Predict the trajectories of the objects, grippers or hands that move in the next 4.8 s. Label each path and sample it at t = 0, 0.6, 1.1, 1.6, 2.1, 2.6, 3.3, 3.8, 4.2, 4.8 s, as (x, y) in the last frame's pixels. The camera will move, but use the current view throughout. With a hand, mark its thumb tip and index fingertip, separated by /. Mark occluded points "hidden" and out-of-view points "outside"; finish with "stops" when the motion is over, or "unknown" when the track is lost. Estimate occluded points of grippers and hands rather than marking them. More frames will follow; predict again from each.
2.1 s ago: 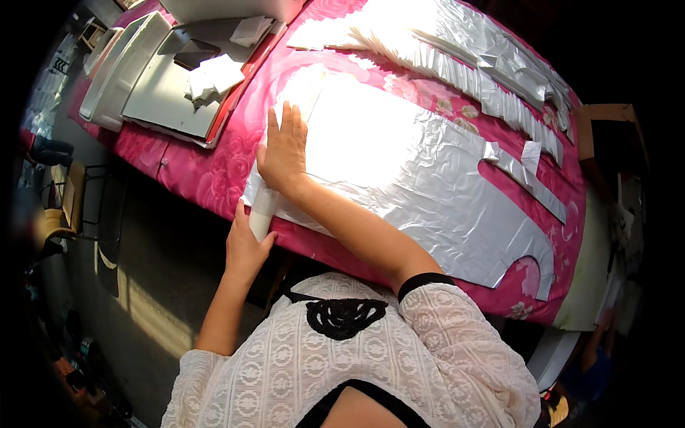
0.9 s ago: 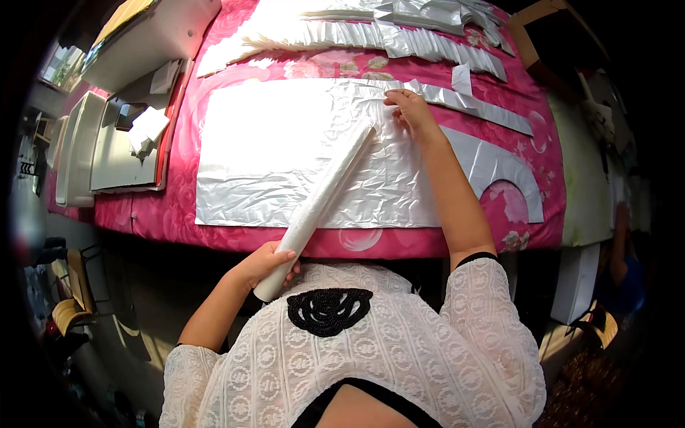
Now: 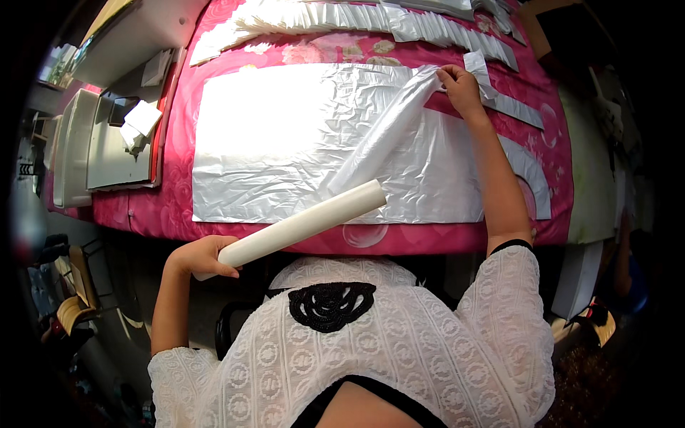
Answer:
white plastic tube: (296, 228) (354, 171) (454, 124) (356, 117) (357, 87) stops
thin white plastic sheet: (385, 134) (362, 128) (354, 143) (348, 152) (348, 158) (350, 174) (350, 134) (347, 130) (350, 126) (346, 156)
left hand: (237, 281)/(247, 260) (355, 257)/(360, 204) (358, 253)/(361, 203) (371, 257)/(367, 211) (341, 252)/(347, 234) (335, 226)/(343, 187) (344, 173)/(343, 135) (347, 177)/(346, 138) (338, 160)/(349, 139) (336, 173)/(335, 152)
right hand: (436, 71)/(436, 73) (390, 66)/(394, 64) (443, 133)/(450, 110) (353, 124)/(344, 101) (370, 195)/(349, 183) (363, 188)/(347, 176) (359, 148)/(364, 159) (367, 149)/(352, 131) (371, 144)/(356, 131) (365, 161)/(365, 164)

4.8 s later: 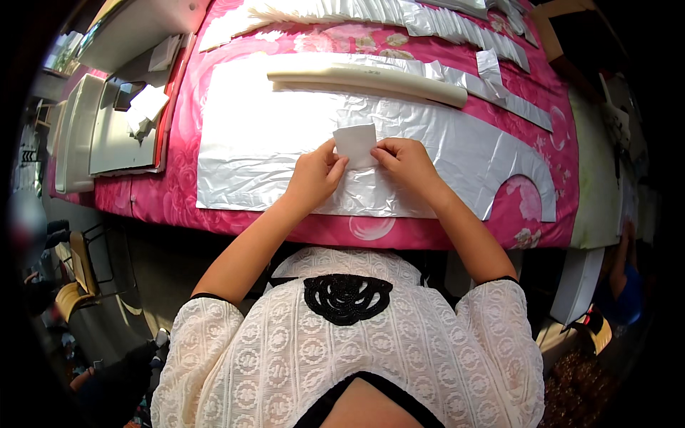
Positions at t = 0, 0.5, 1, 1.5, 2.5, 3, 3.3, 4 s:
white plastic tube: (369, 78) (369, 78) (369, 78) (369, 78) (369, 78) (369, 78) (363, 92) (415, 151)
thin white plastic sheet: (355, 147) (354, 141) (362, 146) (370, 144) (389, 119) (488, 46) hidden hidden
thin white plastic sheet: (300, 134) (300, 134) (300, 134) (300, 134) (300, 134) (300, 134) (300, 134) (381, 140)
left hand: (345, 163)/(344, 142) (346, 149)/(324, 118) (379, 170)/(359, 119) (379, 175)/(354, 118) (290, 220)/(291, 199) (301, 213)/(305, 192) (343, 173)/(339, 130) (422, 195)/(423, 150)
right hand: (374, 153)/(374, 156) (370, 141)/(381, 158) (369, 143)/(380, 157) (389, 165)/(401, 151) (402, 120)/(403, 113) (475, 45)/(481, 36) (405, 143)/(412, 112) (521, 164)/(521, 162)

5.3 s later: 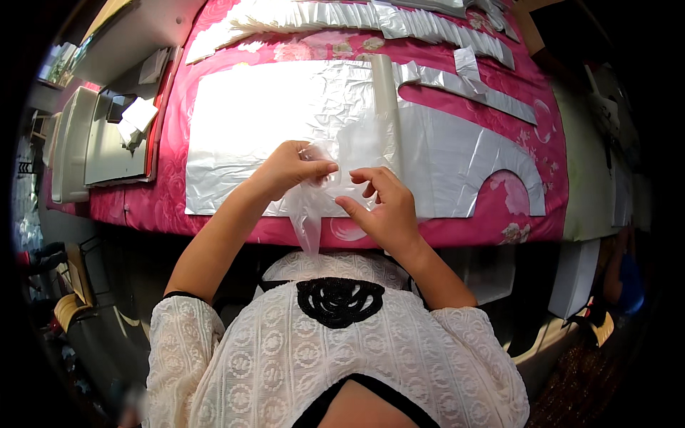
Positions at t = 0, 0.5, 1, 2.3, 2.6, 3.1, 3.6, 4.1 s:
white plastic tube: (387, 144) (387, 144) (384, 151) (385, 154) (385, 154) (385, 154) (353, 153) (234, 160)
thin white plastic sheet: (337, 177) (361, 154) (313, 144) (333, 124) (334, 123) (312, 123) (298, 131) (220, 160)
left hand: (334, 168)/(325, 170) (303, 144)/(296, 161) (229, 141)/(227, 145) (368, 174)/(367, 139) (368, 174)/(369, 138) (371, 176)/(373, 138) (302, 162)/(283, 118) (215, 226)/(195, 210)
right hand: (344, 198)/(354, 180) (518, 168)/(516, 167) (374, 244)/(394, 240) (501, 83)/(494, 72) (530, 74)/(523, 63) (203, 180)/(198, 136) (326, 196)/(315, 162) (221, 169)/(209, 146)

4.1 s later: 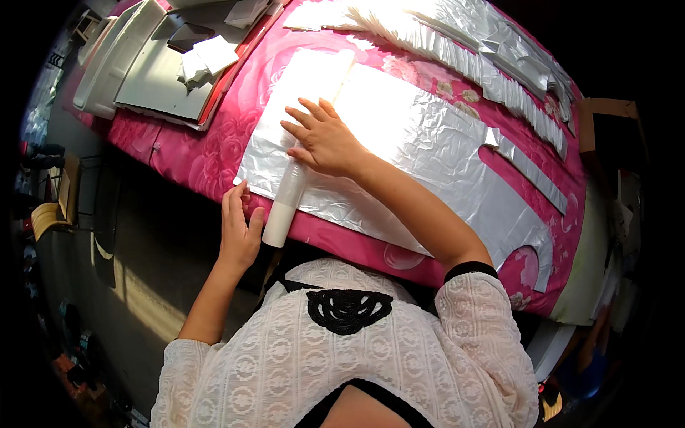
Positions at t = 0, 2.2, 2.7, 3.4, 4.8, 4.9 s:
white plastic tube: (305, 148) (318, 242) (409, 184) (473, 170) (441, 126) (441, 126)
thin white plastic sheet: (302, 144) (433, 162) (413, 153) (405, 174) (403, 195) (401, 195)
left hand: (263, 208)/(243, 182) (249, 280)/(266, 266) (365, 227)/(385, 196) (380, 270)/(396, 222) (383, 243)/(399, 215) (378, 227)/(400, 200)
right hand: (289, 152)/(284, 121) (504, 126)/(501, 128) (447, 112)/(446, 112) (467, 177)/(476, 153) (407, 212)/(399, 197) (405, 209)/(399, 197)

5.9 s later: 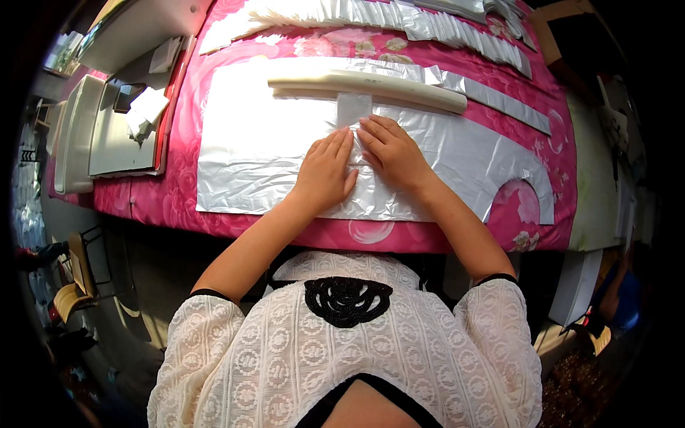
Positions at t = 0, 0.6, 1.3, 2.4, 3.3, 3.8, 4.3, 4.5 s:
white plastic tube: (369, 86) (369, 86) (369, 86) (369, 86) (369, 86) (368, 87) (399, 150) (412, 160)
thin white plastic sheet: (354, 126) (353, 162) (348, 141) hidden (196, 74) stops
thin white plastic sheet: (294, 139) (294, 139) (294, 139) (294, 139) (294, 139) (294, 139) (294, 139) (412, 154)
left hand: (352, 170)/(349, 132) (338, 196)/(353, 168) (338, 144)/(323, 107) (283, 240)/(290, 249) (184, 81)/(180, 69) (332, 160)/(336, 128) (413, 210)/(412, 159) (422, 223)/(427, 179)
right hand: (367, 152)/(361, 130) (373, 174)/(361, 167) (360, 133)/(372, 150) (291, 205)/(297, 162) (291, 224)/(295, 177) (422, 120)/(429, 93) (516, 169)/(525, 159) (530, 179)/(534, 176)

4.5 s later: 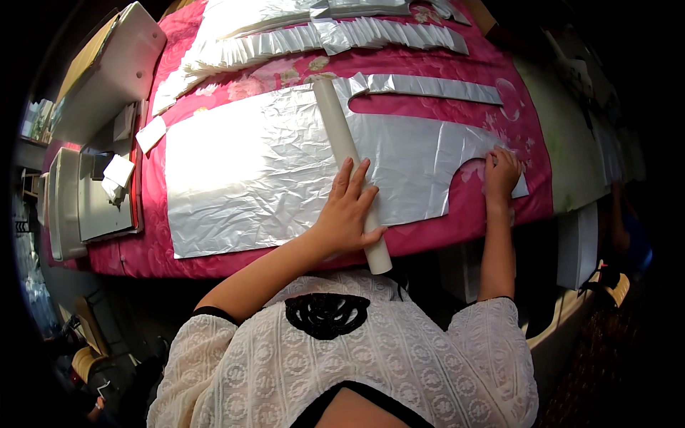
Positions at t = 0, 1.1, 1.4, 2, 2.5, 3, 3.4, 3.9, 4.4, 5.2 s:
white plastic tube: (351, 171) (355, 178) (351, 178) (349, 180) (349, 180) (349, 180) (349, 180) (333, 182) (234, 199) (200, 183)
thin white plastic sheet: (316, 171) (300, 170) (299, 167) (297, 165) (319, 176) (305, 161) (302, 165) (296, 169) (257, 178) (252, 149)
left hand: (381, 229)/(374, 186) (340, 186)/(337, 148) (340, 189)/(334, 151) (340, 191)/(335, 153) (279, 145)/(238, 126) (243, 123)/(213, 107) (256, 173)/(219, 137) (188, 227)/(172, 225) (204, 261)/(211, 256) (215, 252)/(237, 236)
right hand: (491, 156)/(495, 152) (351, 253)/(378, 239) (347, 144)/(359, 154) (425, 41)/(416, 30) (214, 165)/(226, 82) (260, 156)/(269, 83) (512, 84)/(501, 81) (336, 219)/(323, 183) (253, 200)/(236, 179) (176, 145)/(187, 137)

